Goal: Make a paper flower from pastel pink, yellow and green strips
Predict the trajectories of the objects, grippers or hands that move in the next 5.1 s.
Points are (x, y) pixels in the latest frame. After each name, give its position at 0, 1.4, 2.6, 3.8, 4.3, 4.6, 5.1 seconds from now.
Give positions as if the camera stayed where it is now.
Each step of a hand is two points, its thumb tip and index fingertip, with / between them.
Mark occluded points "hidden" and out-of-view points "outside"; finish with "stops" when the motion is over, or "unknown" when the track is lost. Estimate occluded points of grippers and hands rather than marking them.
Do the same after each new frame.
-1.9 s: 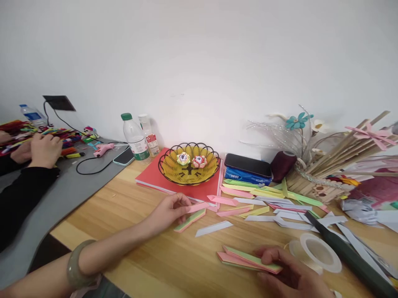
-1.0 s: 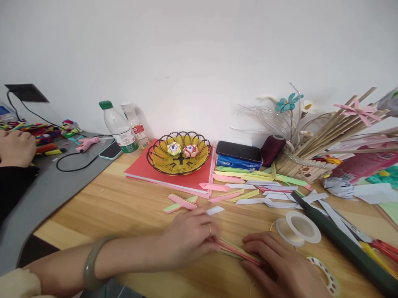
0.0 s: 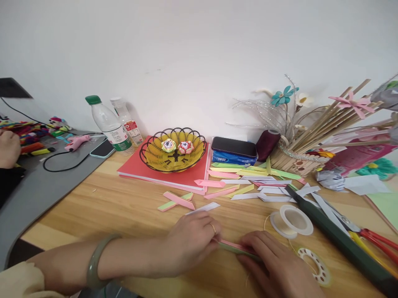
stack of pink and green folded paper strips: (236, 249) (244, 226) stops
stack of yellow, pink and green folded paper strips: hidden hidden (233, 155) (247, 168) (255, 170) (252, 172) (234, 154)
left hand: (217, 241)/(216, 241) (228, 179)/(225, 183) (235, 159)/(240, 156) (254, 176)/(252, 172) (254, 175)/(250, 171) (257, 180)/(254, 175) (240, 155)/(236, 152)
right hand: (246, 251)/(242, 250) (262, 186)/(251, 186) (220, 177)/(217, 177) (248, 176)/(250, 185) (246, 181)/(243, 188) (246, 185)/(243, 192) (271, 164)/(269, 167)

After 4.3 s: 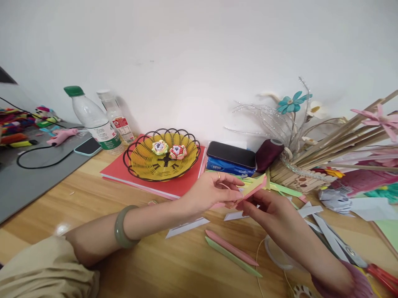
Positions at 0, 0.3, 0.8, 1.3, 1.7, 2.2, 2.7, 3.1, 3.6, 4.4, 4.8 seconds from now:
stack of yellow, pink and green folded paper strips: (251, 188) (247, 190) (228, 167) (226, 167) (227, 169) (228, 174) (230, 176) (230, 177) (236, 184) (238, 185) (238, 189)
green folded paper strip: hidden hidden hidden hidden hidden (246, 165) (256, 166) (273, 160) hidden hidden hidden
yellow folded paper strip: hidden hidden hidden hidden hidden (256, 178) (253, 180) (266, 191) hidden hidden hidden
left hand: (249, 197)/(245, 188) (252, 203)/(249, 194) (234, 170)/(230, 165) (231, 168)/(228, 165) (234, 172)/(229, 168) (235, 177)/(231, 173) (237, 179)/(232, 176) (237, 181)/(232, 177) (247, 190)/(243, 184) (251, 193)/(249, 187) (247, 184)/(249, 188)
right hand: (239, 199)/(235, 206) (239, 204)/(235, 211) (270, 180)/(267, 182) (260, 189)/(246, 186) (260, 188)/(253, 192) (262, 180)/(259, 182) (263, 178)/(266, 185) (276, 175)/(274, 178) (249, 205)/(251, 218) (246, 200)/(243, 190) (251, 200)/(237, 188)

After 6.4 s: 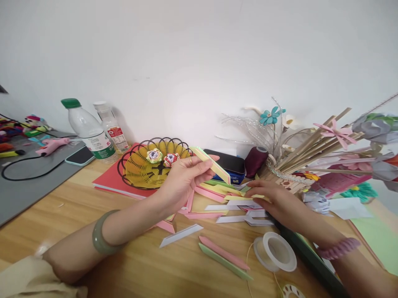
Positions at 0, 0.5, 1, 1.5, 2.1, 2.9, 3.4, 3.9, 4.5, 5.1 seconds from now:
stack of yellow, pink and green folded paper strips: (211, 166) (212, 165) (207, 161) (204, 158) (202, 156) (211, 165) (218, 176) (219, 173) (221, 178) (226, 188)
yellow folded paper strip: (260, 197) (258, 176) (264, 188) (263, 187) stops
bright green folded paper strip: hidden hidden hidden hidden hidden (245, 154) (228, 171) hidden hidden hidden
left hand: (214, 162)/(218, 158) (213, 163)/(219, 159) (208, 158)/(211, 158) (206, 153)/(208, 155) (204, 152)/(207, 153) (214, 163)/(219, 159) (224, 178)/(224, 182) (230, 184)/(231, 182) (222, 173)/(230, 173) (233, 184)/(236, 190)
right hand: (256, 195)/(245, 196) (262, 187)/(252, 186) (271, 182)/(262, 183) (227, 189)/(225, 184) (220, 193)/(219, 185) (244, 162)/(244, 167) (242, 180)/(239, 184) (232, 191)/(228, 193) (245, 189)/(239, 168) (232, 211)/(220, 179)

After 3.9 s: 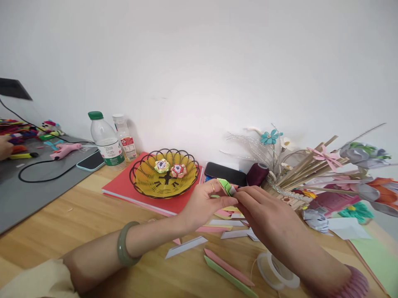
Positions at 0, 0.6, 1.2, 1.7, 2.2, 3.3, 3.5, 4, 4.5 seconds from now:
stack of pink and green folded paper strips: (230, 272) (230, 272) (230, 272) (230, 272) (230, 272) (230, 280) (230, 279) (225, 280) (226, 278)
stack of yellow, pink and green folded paper strips: (226, 187) (227, 191) (233, 200) (247, 217) outside hidden hidden hidden hidden
left hand: (237, 198)/(236, 195) (229, 187)/(235, 187) (240, 197)/(242, 203) (250, 227)/(239, 237) unknown
right hand: (238, 204)/(234, 206) (249, 202)/(244, 183) (238, 224)/(227, 192) (253, 217)/(248, 222) outside (245, 296)/(239, 276) (242, 293)/(235, 277) (245, 290)/(234, 285) (242, 287)/(231, 280)

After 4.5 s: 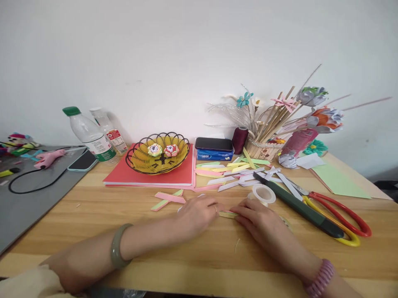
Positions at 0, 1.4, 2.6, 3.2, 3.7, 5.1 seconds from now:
stack of pink and green folded paper strips: (227, 214) (225, 214) (229, 215) (220, 206) (230, 213) (230, 207)
left hand: (217, 211)/(222, 210) (217, 208)/(220, 212) (217, 207)/(220, 212) (213, 204)/(218, 204) (241, 215)/(251, 212) (237, 212)/(235, 219)
right hand: (239, 214)/(231, 214) (241, 212)/(240, 218) (238, 207)/(236, 216) (237, 212)/(230, 215) (226, 222)/(215, 221) (236, 223)/(228, 184)

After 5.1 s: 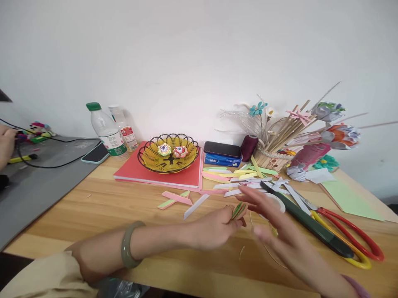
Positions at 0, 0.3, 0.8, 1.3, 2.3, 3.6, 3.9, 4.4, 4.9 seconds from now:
stack of pink and green folded paper strips: (239, 213) (236, 217) (229, 220) (222, 220) (227, 221) (227, 221) (224, 219) (237, 213) (241, 213)
left hand: (246, 219)/(242, 226) (229, 232)/(232, 212) (222, 221)/(224, 219) (219, 220)/(220, 223) (224, 222)/(223, 220) (222, 220)/(222, 222) (223, 219)/(224, 220) (245, 220)/(246, 208) (250, 209)/(256, 217)
right hand: (245, 230)/(238, 191) (240, 215)/(234, 216) (243, 220)/(238, 220) (235, 226)/(224, 216) (232, 220)/(230, 222) (229, 234)/(222, 206) (234, 224)/(226, 226) (240, 221)/(235, 229) (242, 220)/(240, 219)

